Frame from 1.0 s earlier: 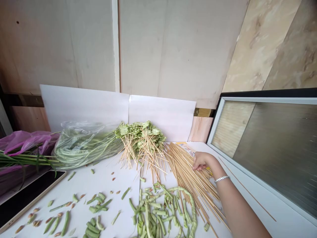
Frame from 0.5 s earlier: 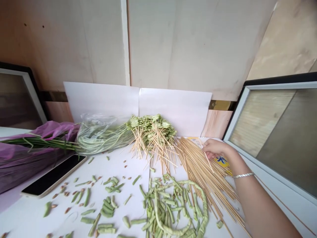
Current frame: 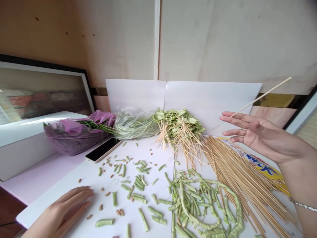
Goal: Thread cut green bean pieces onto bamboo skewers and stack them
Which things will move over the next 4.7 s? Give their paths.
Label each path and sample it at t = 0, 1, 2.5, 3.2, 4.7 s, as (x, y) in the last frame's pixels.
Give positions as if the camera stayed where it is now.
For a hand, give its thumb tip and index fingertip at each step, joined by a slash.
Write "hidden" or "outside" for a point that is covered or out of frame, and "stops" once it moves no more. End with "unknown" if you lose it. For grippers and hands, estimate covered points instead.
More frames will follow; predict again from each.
bamboo skewer: (257, 100) (217, 170) (215, 171) (196, 151) (209, 173)
small bunch of cut green bean pieces: (142, 167) (142, 167) (144, 171) (144, 180) (151, 181)
left hand: (85, 203)/(94, 194) (92, 198)/(98, 193) (148, 162)/(151, 165) (143, 177)/(148, 177) (143, 175)/(145, 151)
right hand: (241, 121)/(226, 117) (180, 200)/(178, 195) (163, 157)/(168, 170) (157, 172)/(157, 181) (169, 168)/(166, 176)

